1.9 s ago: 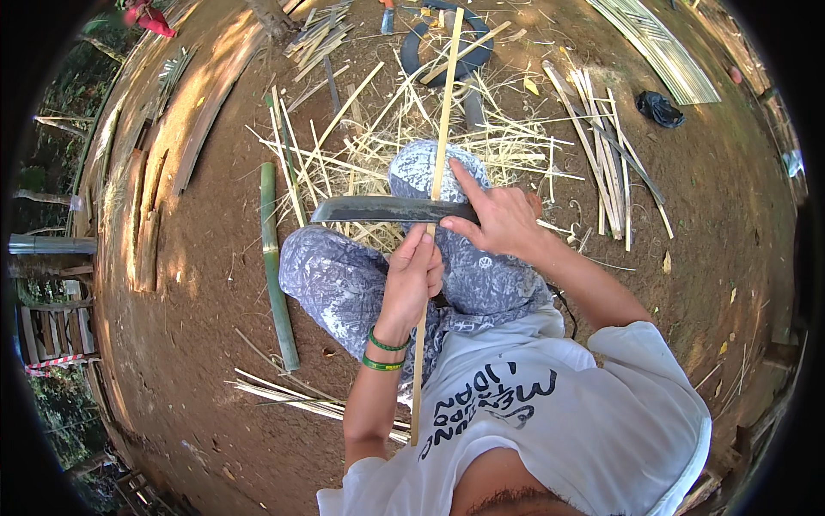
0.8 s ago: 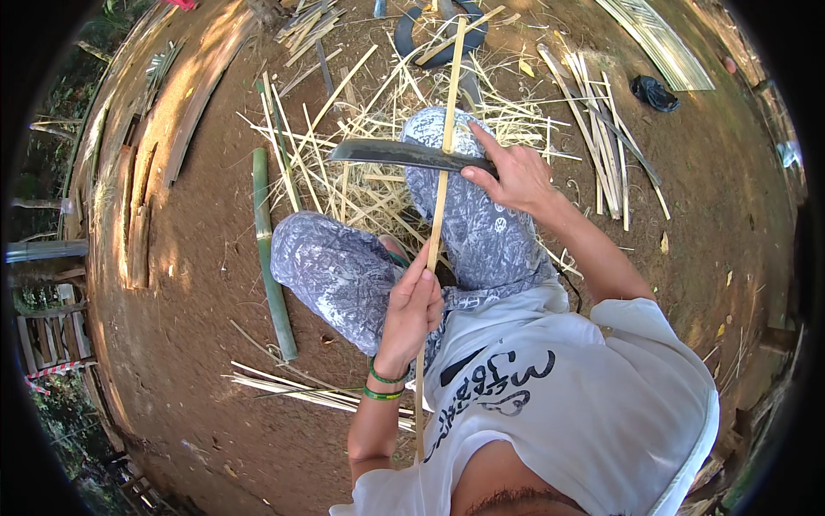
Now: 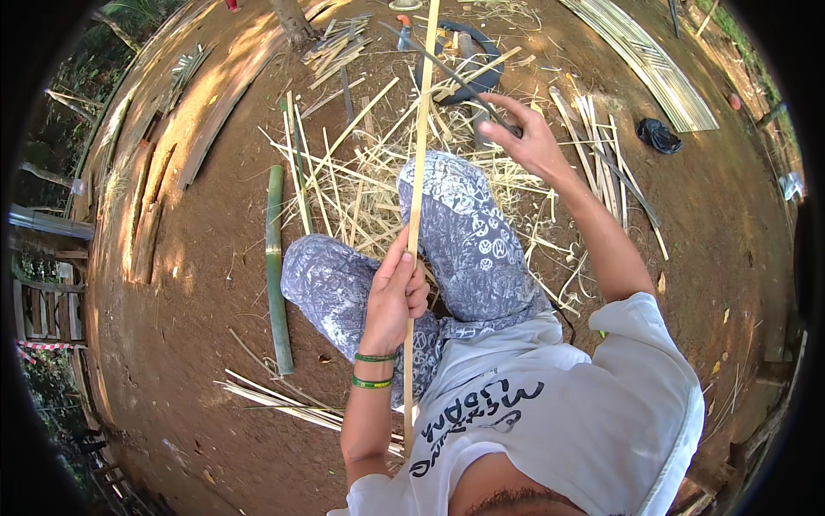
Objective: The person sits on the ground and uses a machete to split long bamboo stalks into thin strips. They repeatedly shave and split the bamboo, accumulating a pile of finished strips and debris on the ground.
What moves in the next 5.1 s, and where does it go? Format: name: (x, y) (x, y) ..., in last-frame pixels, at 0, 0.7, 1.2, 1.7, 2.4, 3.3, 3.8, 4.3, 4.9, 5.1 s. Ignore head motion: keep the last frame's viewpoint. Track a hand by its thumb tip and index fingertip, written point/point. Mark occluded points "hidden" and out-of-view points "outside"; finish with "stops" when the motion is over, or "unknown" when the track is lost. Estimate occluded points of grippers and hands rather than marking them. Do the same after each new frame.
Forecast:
machete with wooden handle: (462, 83) (527, 4) (520, 4) (561, 35) (434, 172) (444, 170) (439, 196) (438, 211) (444, 199) (448, 197)
long thin bamboo strip: (414, 226) (360, 199) (363, 181) (381, 191) (430, 236) (435, 287) (441, 251) (436, 267) (445, 259) (444, 269)
left hand: (409, 259)/(411, 229) (348, 297)/(344, 268) (324, 290)/(319, 257) (317, 288)/(311, 272) (430, 242)/(434, 221) (429, 309)/(431, 282) (440, 265)/(439, 241) (434, 296)/(433, 270) (441, 287)/(440, 260) (440, 298)/(439, 271)
right hand: (482, 121)/(487, 98) (509, 25)/(512, 31) (476, 27)/(482, 32) (528, 36)/(519, 47) (460, 190)/(464, 159) (464, 196)/(474, 166) (458, 213)/(473, 167) (457, 222)/(473, 174) (467, 213)/(476, 162) (468, 214)/(483, 165)

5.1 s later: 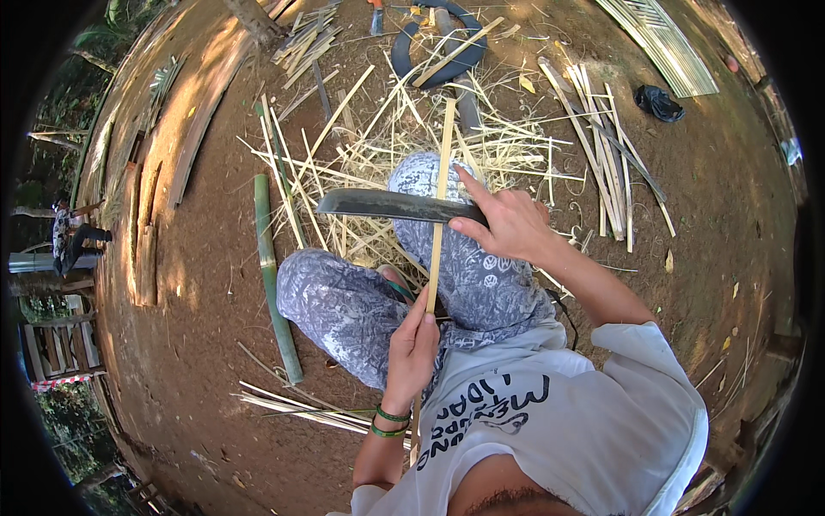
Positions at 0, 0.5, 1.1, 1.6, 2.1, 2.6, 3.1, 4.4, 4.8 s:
machete with wooden handle: (429, 209) (429, 225) (431, 229) (432, 232) (458, 151) (453, 131) (413, 143) (398, 218) (417, 240)
long thin bamboo strip: (433, 286) (429, 307) (427, 326) (423, 349) (430, 382) (416, 337) (421, 309) (414, 330) (416, 356)
left hand: (431, 318)/(428, 287) (426, 344)/(423, 315) (425, 373)/(421, 343) (422, 391)/(417, 363) (421, 424)/(417, 401) (417, 384)/(411, 356) (438, 280)/(410, 240) (418, 271)/(414, 241) (428, 297)/(427, 266)

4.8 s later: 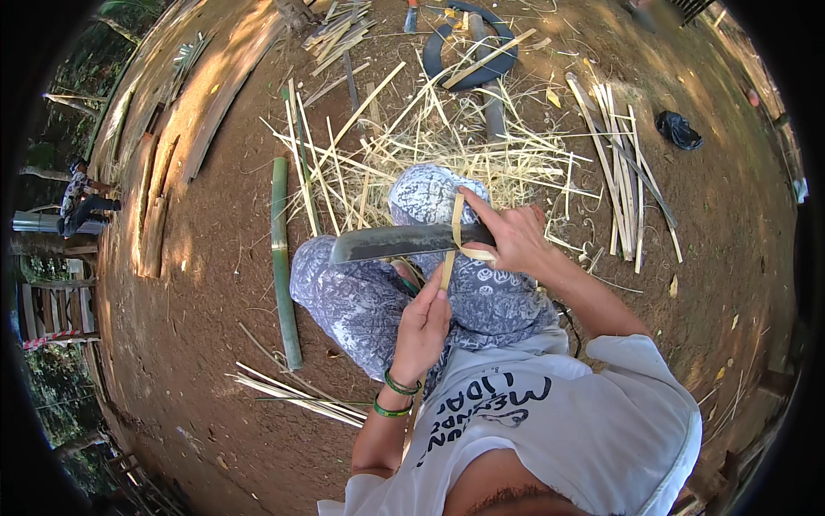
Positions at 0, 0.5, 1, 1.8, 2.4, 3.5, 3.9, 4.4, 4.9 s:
machete with wooden handle: (438, 237) (589, 74) (431, 130) (515, 57) (534, 78) (533, 84) (508, 88) (503, 95) (512, 92)
long thin bamboo strip: (425, 351) (404, 360) (138, 394) (277, 212) (305, 204) (313, 260) (416, 280) (417, 295) (362, 197)
left hand: (444, 294)/(445, 264) (404, 337)/(402, 305) (98, 375)/(87, 334) (154, 365)/(146, 332) (186, 327)/(201, 301) (204, 368)/(216, 345) (207, 349)/(234, 356) (202, 343)/(227, 353) (213, 361)/(218, 353)
right hand: (461, 250)/(466, 186) (596, 108)/(583, 107) (420, 210)/(405, 183) (469, 57)/(469, 63) (511, 57)/(502, 65) (557, 64)/(529, 75) (525, 67)/(507, 101) (512, 70)/(502, 104) (520, 76)/(506, 97)

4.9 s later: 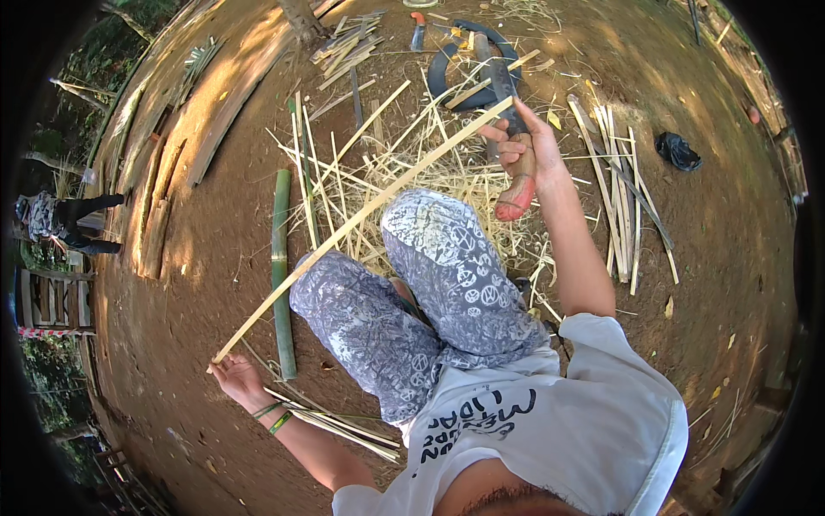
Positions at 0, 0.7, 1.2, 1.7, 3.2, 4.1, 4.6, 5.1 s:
machete with wooden handle: (511, 116) (515, 124) (523, 127) (575, 101) (428, 244) (454, 224) (446, 211) (433, 220)
long thin bamboo strip: (361, 215) (271, 150) (251, 160) (408, 319) (441, 247) (451, 247) (430, 241) (439, 263)
left hand: (209, 366)/(214, 358) (197, 397)/(208, 385) (259, 380)/(243, 367) (305, 408)/(290, 383) (438, 264)/(452, 256) (446, 301)/(455, 274) (423, 287)/(426, 260) (431, 295)/(433, 266)
right hand: (518, 100)/(504, 121) (514, 121)/(495, 112) (522, 131)/(510, 123) (567, 94)/(563, 96) (449, 273)/(453, 205) (480, 246)/(501, 173) (470, 235)/(482, 185) (450, 243)/(467, 190)

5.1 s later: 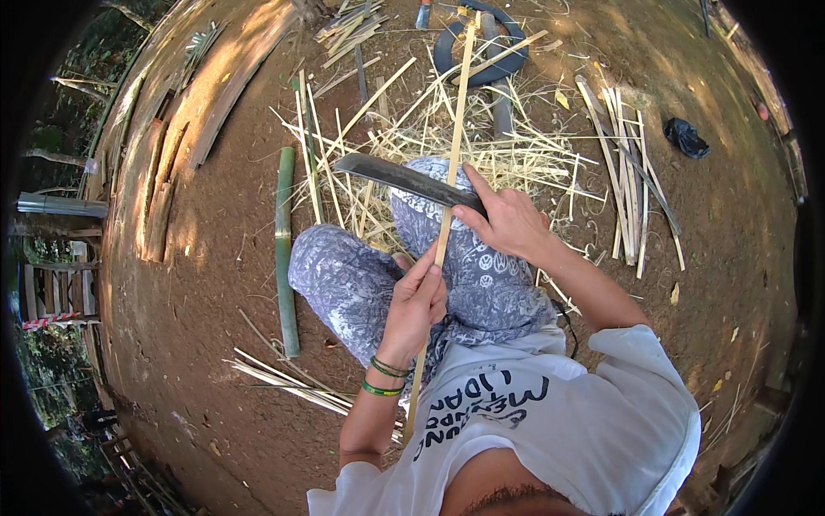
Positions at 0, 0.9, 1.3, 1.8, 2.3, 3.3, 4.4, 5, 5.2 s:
machete with wooden handle: (438, 191) (426, 230) (428, 235) (429, 222) (426, 191) (439, 181) (423, 209) (435, 225) (440, 239)
long thin bamboo strip: (443, 235) (444, 215) (442, 210) (434, 253) (428, 237) (443, 269) (434, 242) (436, 237) (442, 249)
left hand: (436, 267)/(438, 238) (439, 252)/(449, 230) (435, 261)/(444, 239) (424, 314)/(426, 285) (425, 249)/(432, 221) (422, 338)/(430, 316) (439, 220)/(447, 225) (436, 236)/(445, 234) (442, 245)/(451, 229)
right hand: (455, 214)/(472, 162) (448, 243)/(462, 182) (446, 249)/(462, 180) (451, 236)/(466, 177) (446, 205)/(466, 156) (457, 199)/(472, 165) (442, 224)/(465, 163) (451, 242)/(469, 175) (458, 258)/(474, 189)

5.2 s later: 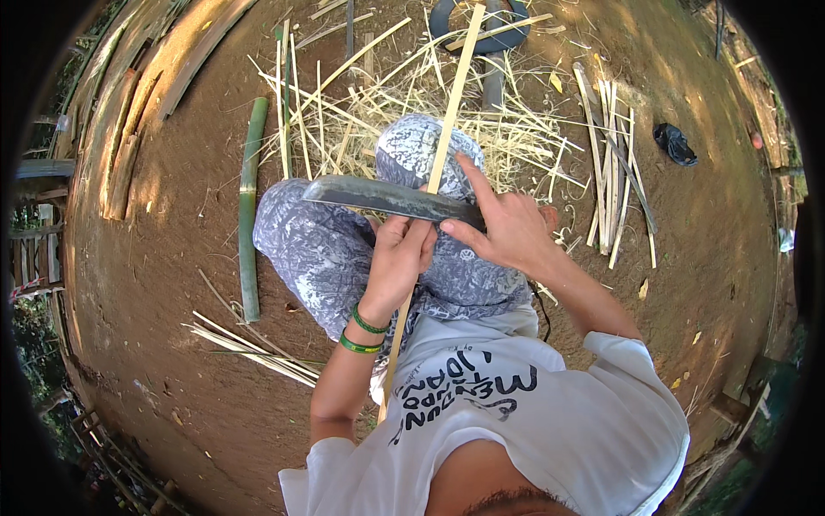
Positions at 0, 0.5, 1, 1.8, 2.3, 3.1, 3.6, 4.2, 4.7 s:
machete with wooden handle: (425, 206) (435, 177) (429, 190) (446, 166) (438, 189) (434, 202) (472, 142) (521, 92) (568, 73)
long thin bamboo strip: (425, 217) (428, 239) (418, 253) (384, 340) (417, 271) (398, 317) (378, 373) (368, 342) (367, 297)
left hand: (427, 213)/(437, 197) (429, 243)/(436, 216) (420, 261)/(424, 232) (380, 358)/(383, 331) (419, 281)/(422, 250) (390, 348)/(391, 317) (374, 393)/(376, 371) (359, 347)/(364, 318) (354, 317)/(362, 285)
right hand: (444, 229)/(467, 157) (453, 203)/(478, 145) (446, 212)/(469, 146) (466, 188)/(483, 147) (455, 208)/(482, 146) (452, 222)/(478, 154) (491, 178)/(506, 147) (490, 157)/(486, 162) (520, 111)/(519, 125)

